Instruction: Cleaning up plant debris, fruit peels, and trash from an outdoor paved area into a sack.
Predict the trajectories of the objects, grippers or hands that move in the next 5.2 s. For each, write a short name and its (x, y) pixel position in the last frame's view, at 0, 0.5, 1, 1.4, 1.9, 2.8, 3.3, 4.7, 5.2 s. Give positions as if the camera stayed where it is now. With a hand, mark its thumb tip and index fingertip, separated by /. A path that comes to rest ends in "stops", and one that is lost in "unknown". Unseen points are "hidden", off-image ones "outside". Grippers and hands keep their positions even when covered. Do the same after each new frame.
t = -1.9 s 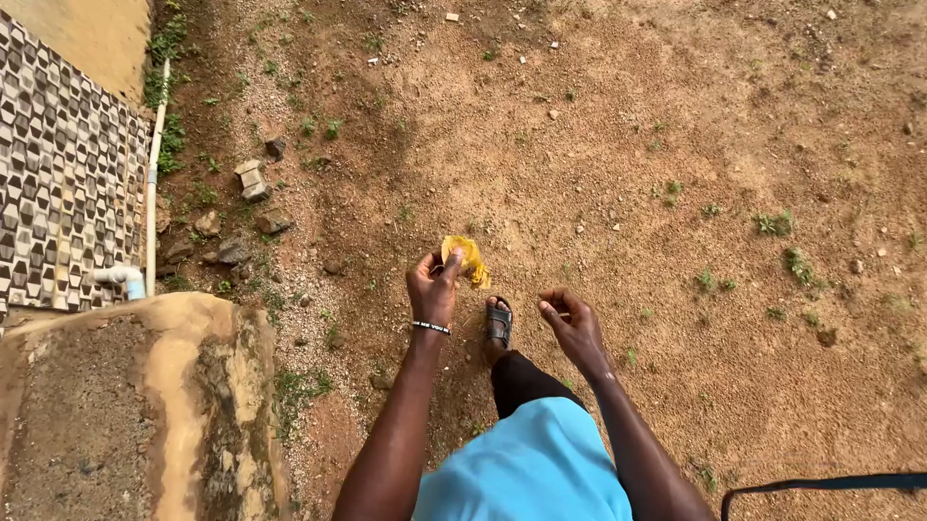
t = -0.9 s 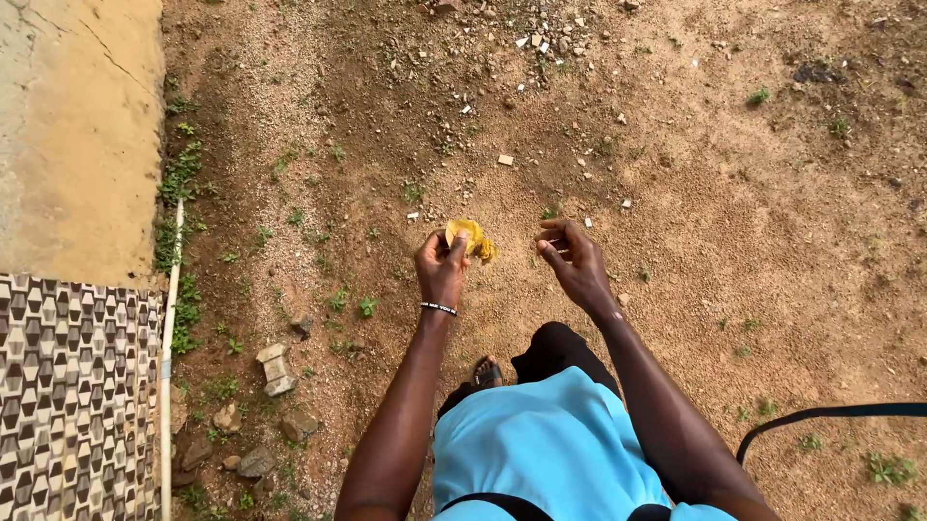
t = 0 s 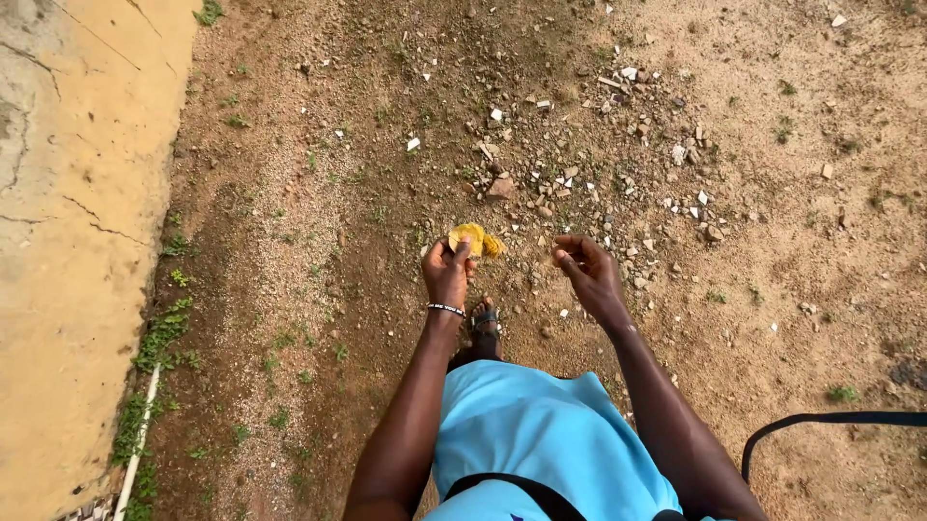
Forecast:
crumpled yellow peel-like scrap: (474, 240) outside outside outside outside outside outside outside outside
left hand: (467, 240)/(466, 238) outside outside outside outside outside outside outside outside
right hand: (557, 254)/(556, 242) (593, 14)/(589, 15) outside outside outside outside outside outside outside

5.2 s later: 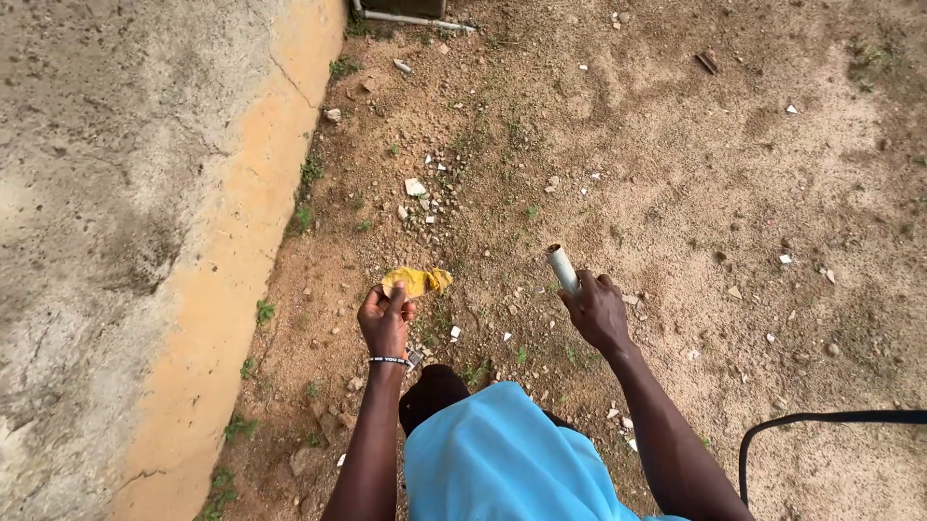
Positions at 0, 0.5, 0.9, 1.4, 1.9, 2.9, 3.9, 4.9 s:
crumpled yellow peel-like scrap: (414, 282) (472, 172) (528, 22) outside outside outside outside outside
short white plastic pipe: (566, 274) (617, 155) (652, 9) outside outside outside outside outside
left hand: (401, 283)/(400, 286) (479, 116)/(478, 122) outside outside outside outside outside outside
right hand: (562, 293)/(576, 282) (607, 164)/(622, 168) (640, 2)/(656, 4) outside outside outside outside outside

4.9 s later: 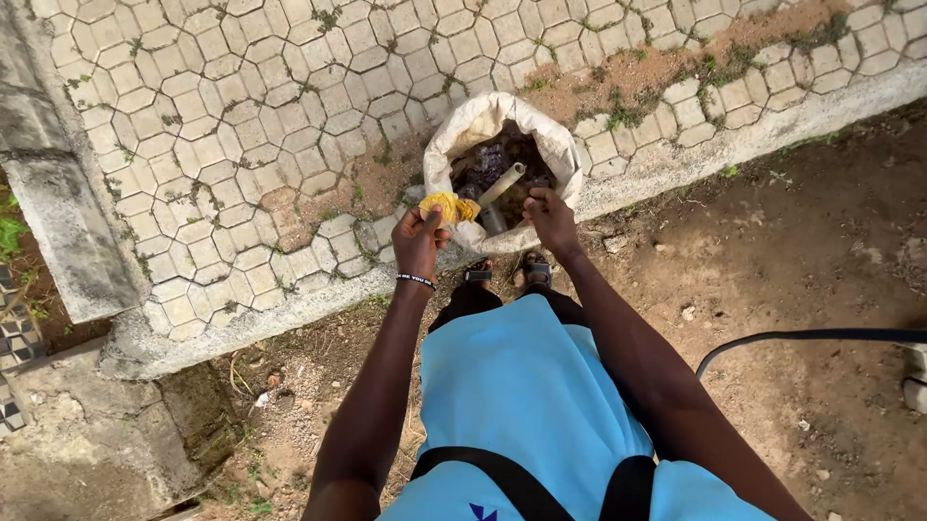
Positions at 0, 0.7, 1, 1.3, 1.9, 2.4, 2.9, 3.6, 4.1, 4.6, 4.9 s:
crumpled yellow peel-like scrap: (448, 208) (498, 202) (491, 161) (490, 179) (490, 179) (490, 179) hidden hidden hidden hidden hidden
short white plastic pipe: (501, 184) (510, 159) hidden hidden hidden hidden hidden hidden hidden hidden hidden
left hand: (436, 207)/(438, 212) (515, 199)/(509, 200) (495, 210)/(476, 210) (482, 252)/(477, 252) (354, 328)/(354, 326) (190, 371)/(189, 369) outside outside outside outside outside
right hand: (527, 191)/(527, 187) (545, 211)/(535, 186) (551, 184)/(548, 161) (552, 200)/(550, 186) (394, 253)/(390, 238) (175, 279)/(172, 266) outside outside outside outside outside

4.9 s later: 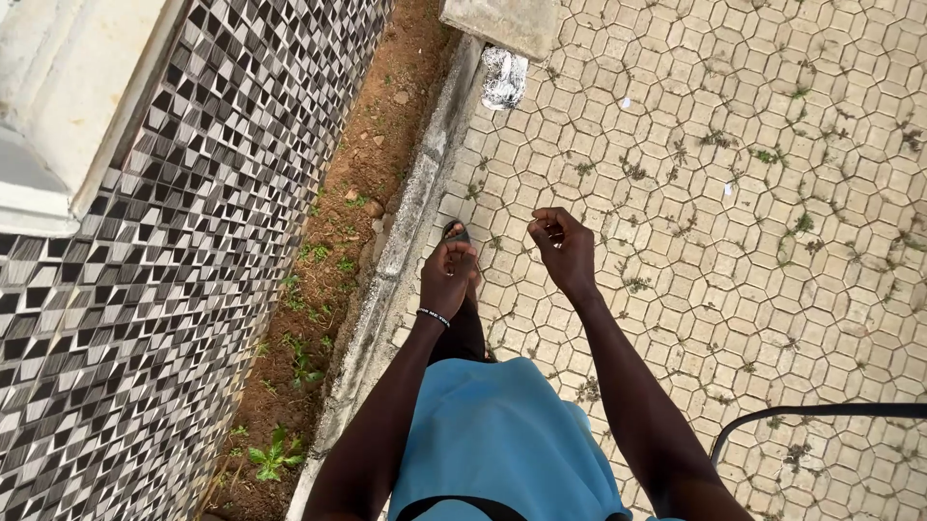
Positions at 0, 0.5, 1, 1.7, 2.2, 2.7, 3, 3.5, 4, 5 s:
frayed white woven plastic scrap: (503, 80) (503, 80) (503, 80) (503, 85) outside outside (596, 33) (680, 306) outside outside
left hand: (473, 252)/(469, 250) (511, 78)/(506, 82) (505, 74)/(498, 77) (500, 101)/(495, 105) (540, 4)/outside outside/(546, 8) (609, 40)/(578, 63) (650, 303)/(634, 280) outside outside
right hand: (531, 225)/(536, 213) (540, 54)/(544, 50) (518, 71)/(520, 66) (500, 108)/(498, 97) (539, 22)/outside (564, 22)/outside (588, 56)/(602, 46) (638, 309)/(727, 305) outside outside

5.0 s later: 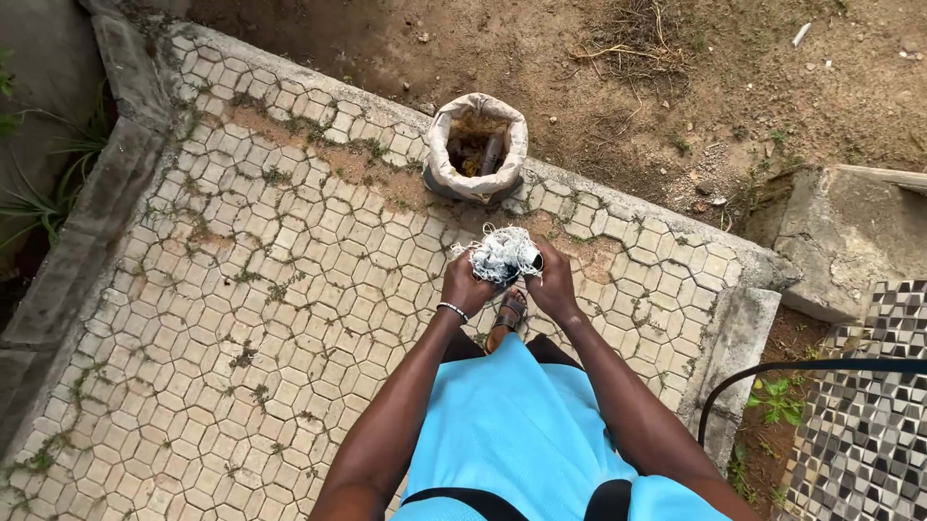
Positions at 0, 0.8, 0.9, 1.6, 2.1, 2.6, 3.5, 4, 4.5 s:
frayed white woven plastic scrap: (503, 255) (474, 115) (476, 125) (471, 113) (471, 113) hidden hidden hidden hidden
left hand: (498, 277)/(488, 259) (480, 142)/(459, 144) (481, 142)/(464, 145) (476, 129)/(468, 127) (409, 148)/(402, 154) (277, 243)/(281, 247) outside outside outside
right hand: (522, 269)/(522, 238) (483, 120)/(495, 112) (490, 130)/(499, 130) (491, 118)/(496, 119) (424, 104)/(424, 107) (281, 197)/(280, 198) outside outside outside

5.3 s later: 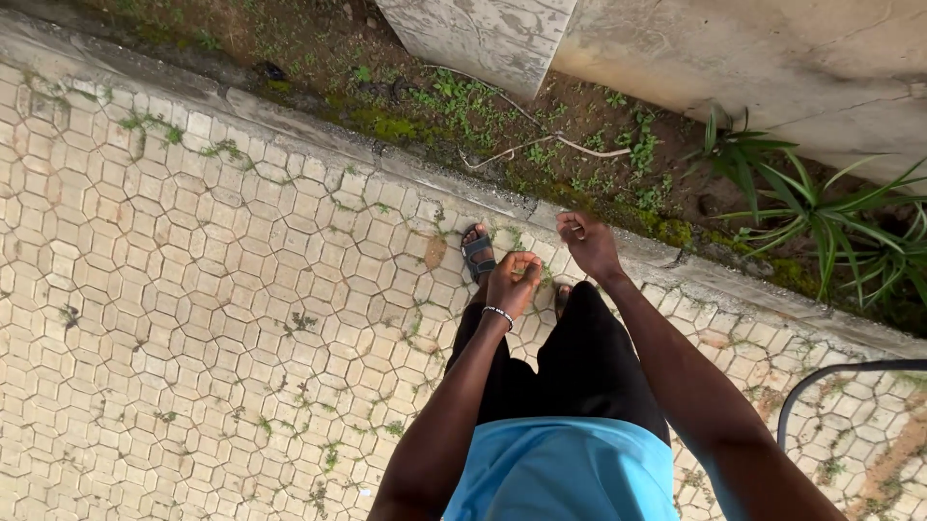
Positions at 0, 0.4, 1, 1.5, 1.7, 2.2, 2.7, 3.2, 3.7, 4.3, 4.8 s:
long forked dry twig: (552, 136) (552, 136) (547, 140) (562, 141) (569, 157) (595, 153) (560, 160) (535, 123) (509, 106) (441, 78) (513, 67)
left hand: (537, 261)/(534, 258) (532, 180)/(529, 182) (556, 166)/(548, 155) (528, 156)/(519, 143) (530, 170)/(516, 134) (500, 187)/(499, 176) (524, 193)/(525, 172) (529, 138)/(526, 160) (491, 130)/(496, 106) (440, 131)/(432, 124) (408, 128)/(396, 138)
right hand: (560, 227)/(559, 217) (529, 179)/(527, 175) (520, 155)/(505, 146) (522, 161)/(513, 150) (541, 180)/(531, 166) (588, 161)/(573, 150) (561, 164)/(550, 162) (546, 155)/(538, 149) (514, 184)/(511, 143) (462, 69)/(413, 40) (436, 102)/(450, 90)

